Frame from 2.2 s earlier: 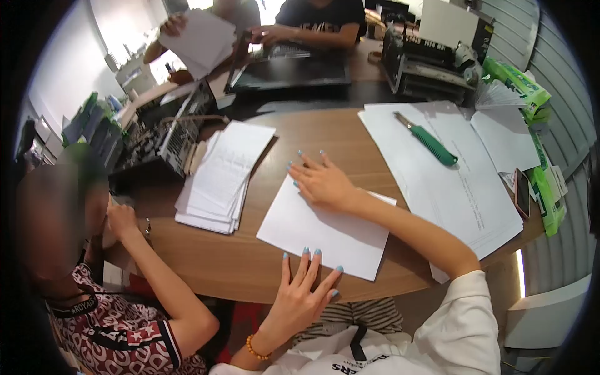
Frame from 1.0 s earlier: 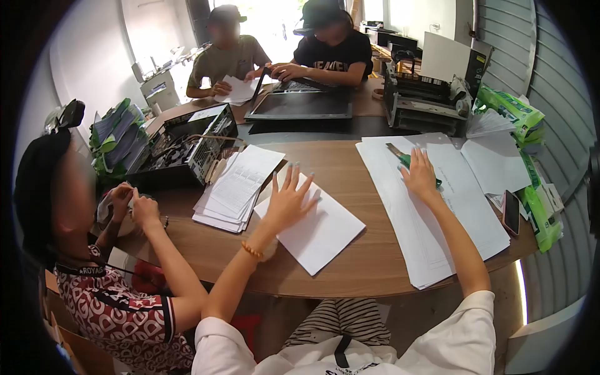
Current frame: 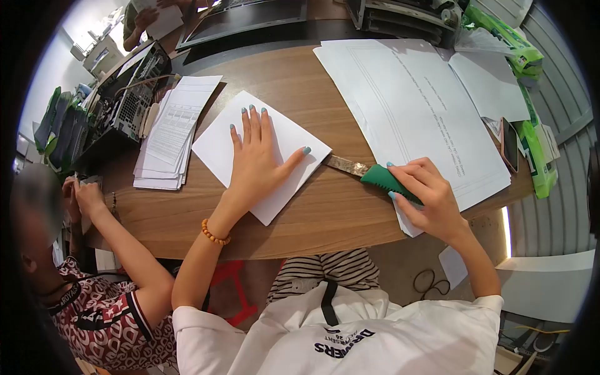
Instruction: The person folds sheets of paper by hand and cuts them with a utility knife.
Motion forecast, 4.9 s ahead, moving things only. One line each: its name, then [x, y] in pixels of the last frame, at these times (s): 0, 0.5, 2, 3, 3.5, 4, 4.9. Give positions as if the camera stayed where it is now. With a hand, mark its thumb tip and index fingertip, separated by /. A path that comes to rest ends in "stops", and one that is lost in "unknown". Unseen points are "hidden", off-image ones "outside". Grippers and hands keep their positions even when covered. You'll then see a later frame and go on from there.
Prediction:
green utility knife: [382, 179] [371, 166] [315, 111] [328, 78] stops
small folded white paper: [262, 157] [263, 159] [266, 159] [269, 152] [230, 82] [163, 121] [163, 121]
large white sheet with printed text: [412, 124] [412, 124] [412, 124] [412, 124] [412, 124] [412, 124] [444, 164]
left hand: [302, 152]/[261, 115] [304, 158]/[264, 119] [306, 167]/[269, 122] [314, 176]/[270, 116] [295, 258]/[155, 185] [247, 227]/[186, 189] [387, 230]/[405, 172]
right hand: [400, 195]/[394, 170] [386, 181]/[378, 155] [327, 121]/[317, 101] [292, 126]/[298, 133] [250, 80]/[252, 85] [297, 111]/[288, 93] [500, 256]/[498, 252]

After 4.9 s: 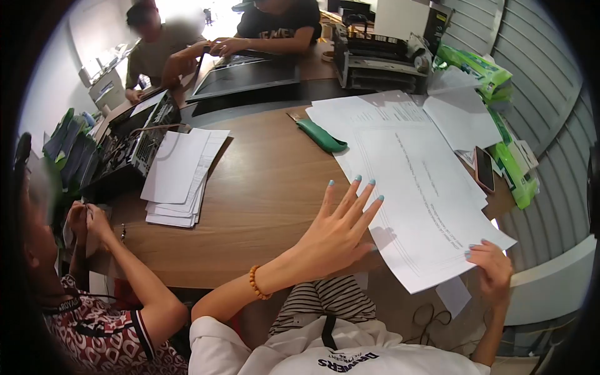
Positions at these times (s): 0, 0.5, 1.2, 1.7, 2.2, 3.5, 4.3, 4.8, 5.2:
large white sheet with printed text: [417, 197] [435, 210] [411, 198] [410, 195] [410, 195] [416, 196] [414, 203] stops
left hand: [370, 254]/[379, 204] [381, 237]/[378, 235] [414, 253]/[420, 215] [411, 253]/[414, 215] [409, 254]/[412, 215] [403, 278]/[422, 243] [407, 276]/[420, 242] [394, 238]/[414, 212] [407, 219]/[404, 208]
right hand: [478, 261]/[474, 257] [455, 277]/[465, 249] [419, 245]/[428, 211] [417, 242]/[424, 206] unknown

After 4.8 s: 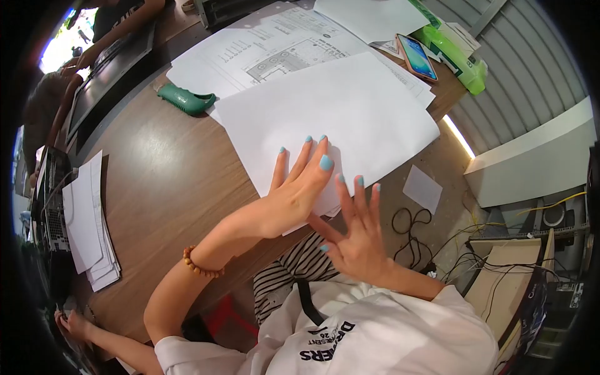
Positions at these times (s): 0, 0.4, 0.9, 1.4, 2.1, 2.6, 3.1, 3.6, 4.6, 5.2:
large white sheet with printed text: [323, 131] [327, 133] [326, 125] [323, 128] [320, 127] [328, 129] [333, 130] [309, 210] [126, 271] [135, 252]
left hand: [319, 191]/[334, 143] [323, 163]/[318, 140] [325, 175]/[323, 146] [347, 219]/[346, 163] [347, 218]/[349, 164] [336, 214]/[351, 168] [337, 215]/[350, 170] [255, 277]/[251, 253] [169, 317]/[158, 312] [204, 283]/[183, 282]
right hand: [319, 239]/[305, 213] [310, 249]/[297, 222] [423, 161]/[412, 137] [403, 173]/[396, 163] [471, 141]/[472, 131] [446, 143]/[443, 135] [434, 155]/[428, 144] [504, 158]/[512, 146] [158, 164]/[154, 168] [193, 106]/[171, 89]

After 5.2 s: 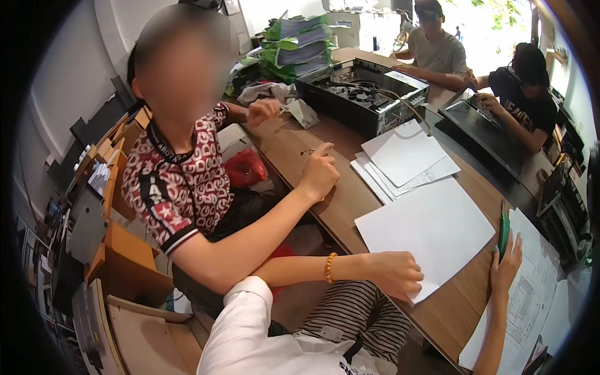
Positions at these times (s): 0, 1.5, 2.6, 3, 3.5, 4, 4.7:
green utility knife: [504, 231] [536, 255] [428, 363] [429, 359] [437, 349] [466, 311] [500, 248]
large white sheet with printed text: [427, 236] [431, 239] [446, 245] stops
left hand: [409, 297]/[410, 281] [435, 281]/[473, 255] [435, 293]/[476, 250] [427, 300]/[468, 243] [427, 300]/[469, 244] unknown
right hand: [503, 250]/[513, 232] [535, 276]/[542, 264] outside/[442, 369] outside/[442, 365] [426, 370]/[448, 353] [455, 331]/[476, 314] [495, 263]/[508, 250]

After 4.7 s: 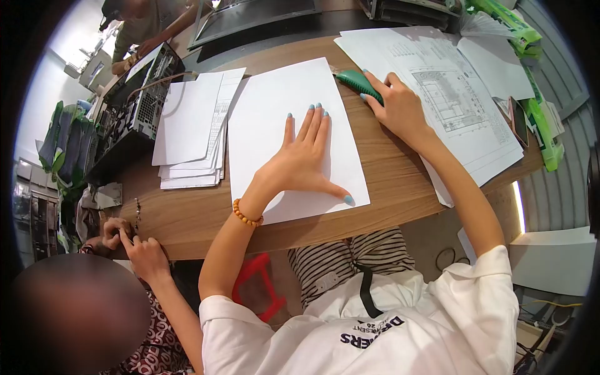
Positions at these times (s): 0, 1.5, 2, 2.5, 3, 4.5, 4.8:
green utility knife: [356, 82] [427, 75] stops
large white sheet with printed text: [295, 141] [337, 111] [328, 112] [339, 103] [340, 105] [314, 136] [315, 134]
left hand: [342, 203]/[318, 117] [322, 157]/[309, 93] [274, 98]/[260, 84] [279, 97]/[277, 84] [286, 103]/[282, 86] [263, 107]/[267, 92] [265, 109]/[265, 93]
right hand: [368, 97]/[367, 75] [385, 69]/[383, 66] [386, 71]/[384, 65] [396, 63]/[394, 58] [397, 65]/[394, 59] [374, 148]/[362, 153] [373, 144]/[363, 149]

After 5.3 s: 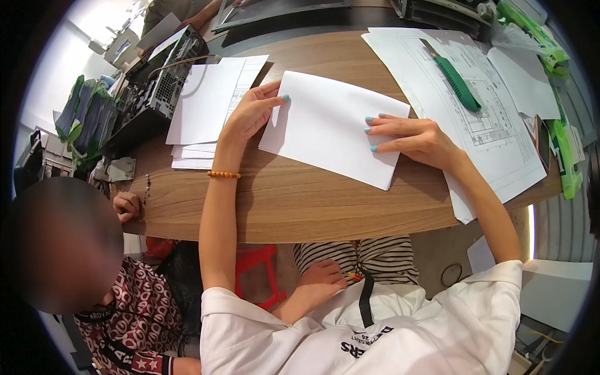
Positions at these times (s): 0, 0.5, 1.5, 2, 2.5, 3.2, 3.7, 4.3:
large white sheet with printed text: [333, 129] [334, 129] [334, 131] [333, 132] [332, 131] [334, 129] [325, 130] [315, 130]
left hand: [286, 99]/[288, 83] [286, 102]/[288, 82] [356, 130]/[343, 96] unknown
right hand: [392, 149]/[379, 152] [392, 149]/[379, 152] [400, 153]/[378, 150] [388, 130]/[385, 102] [350, 95]/[340, 84] [313, 89]/[295, 78] [405, 113]/[384, 99] [456, 92]/[462, 75]

